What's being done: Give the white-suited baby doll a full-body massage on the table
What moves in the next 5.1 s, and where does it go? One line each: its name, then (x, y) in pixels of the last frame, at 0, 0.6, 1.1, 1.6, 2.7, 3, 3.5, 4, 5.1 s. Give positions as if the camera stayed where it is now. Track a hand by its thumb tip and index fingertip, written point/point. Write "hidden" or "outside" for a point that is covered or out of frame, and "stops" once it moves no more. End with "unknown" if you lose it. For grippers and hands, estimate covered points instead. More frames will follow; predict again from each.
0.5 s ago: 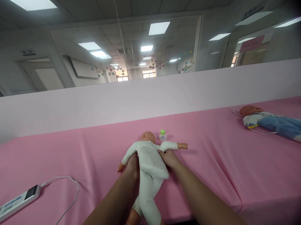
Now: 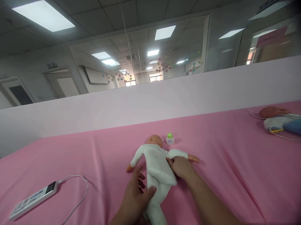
white-suited baby doll: (158, 167) (157, 166) (158, 165) (155, 166) (151, 164) stops
left hand: (151, 186)/(143, 167) (157, 188)/(157, 175) (160, 187)/(164, 178) (151, 186)/(149, 180) (156, 188)/(159, 175) (156, 187)/(157, 172) (158, 187)/(160, 169) (151, 173)/(154, 163) (149, 164)/(152, 157)
right hand: (167, 159)/(171, 167) (167, 155)/(167, 161) (167, 155)/(168, 159) (165, 159)/(168, 162) (158, 193)/(159, 174) (158, 196)/(158, 172) (154, 192)/(156, 167) (152, 183)/(156, 161) (151, 172)/(153, 156)

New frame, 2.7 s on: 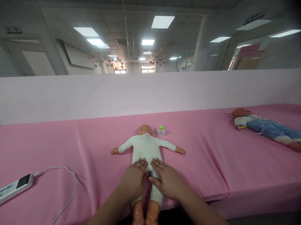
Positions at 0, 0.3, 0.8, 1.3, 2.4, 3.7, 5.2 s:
left hand: (148, 174)/(150, 162) (148, 173)/(149, 160) (150, 173)/(151, 157) (144, 161)/(146, 152) (141, 153)/(143, 146) (145, 153)/(147, 141) (137, 140)/(138, 146)
right hand: (150, 178)/(150, 162) (150, 180)/(150, 160) (146, 177)/(148, 156) (145, 170)/(148, 151) (144, 160)/(146, 146) (147, 148)/(146, 142) (151, 142)/(155, 137)

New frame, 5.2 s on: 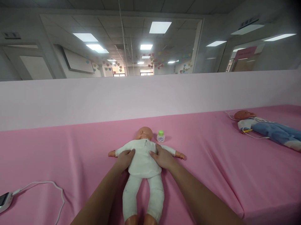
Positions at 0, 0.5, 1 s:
left hand: (134, 149)/(135, 155) (143, 150)/(139, 152) (147, 154)/(147, 146)
right hand: (150, 151)/(155, 144) (148, 150)/(150, 144) (150, 148)/(146, 144)

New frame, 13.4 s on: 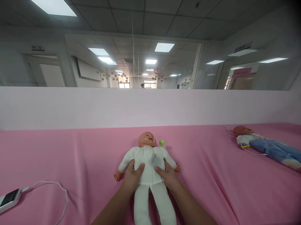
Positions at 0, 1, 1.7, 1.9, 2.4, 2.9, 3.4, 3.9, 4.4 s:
left hand: (144, 163)/(142, 160) (143, 170)/(140, 164) (140, 170)/(138, 168) (137, 164)/(135, 161) (144, 140)/(141, 137) (142, 144)/(139, 142) (142, 143)/(142, 146) (145, 144)/(145, 141) (147, 145)/(145, 142)
right hand: (156, 167)/(155, 159) (157, 167)/(158, 170) (159, 168)/(160, 175) (161, 164)/(160, 165) (153, 147)/(154, 143) (149, 141)/(150, 139) (149, 143)/(149, 142) (150, 145)/(151, 142) (149, 146)/(151, 141)

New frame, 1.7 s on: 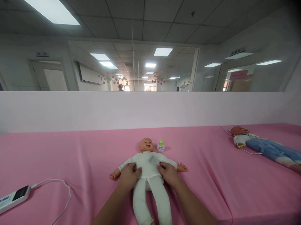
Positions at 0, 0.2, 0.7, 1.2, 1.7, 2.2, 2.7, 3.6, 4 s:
left hand: (140, 168)/(138, 166) (137, 162)/(136, 159) (144, 140)/(141, 137) (142, 144)/(140, 142) (142, 142)/(142, 146) (144, 144)/(145, 141) (147, 144)/(145, 142) (143, 145)/(144, 142) (146, 146)/(144, 142)
right hand: (158, 165)/(159, 172) (160, 162)/(159, 163) (152, 147)/(154, 143) (148, 141)/(150, 139) (148, 143)/(149, 142) (149, 145)/(150, 142) (149, 145)/(150, 141) (152, 145)/(151, 141) (151, 147)/(151, 141)

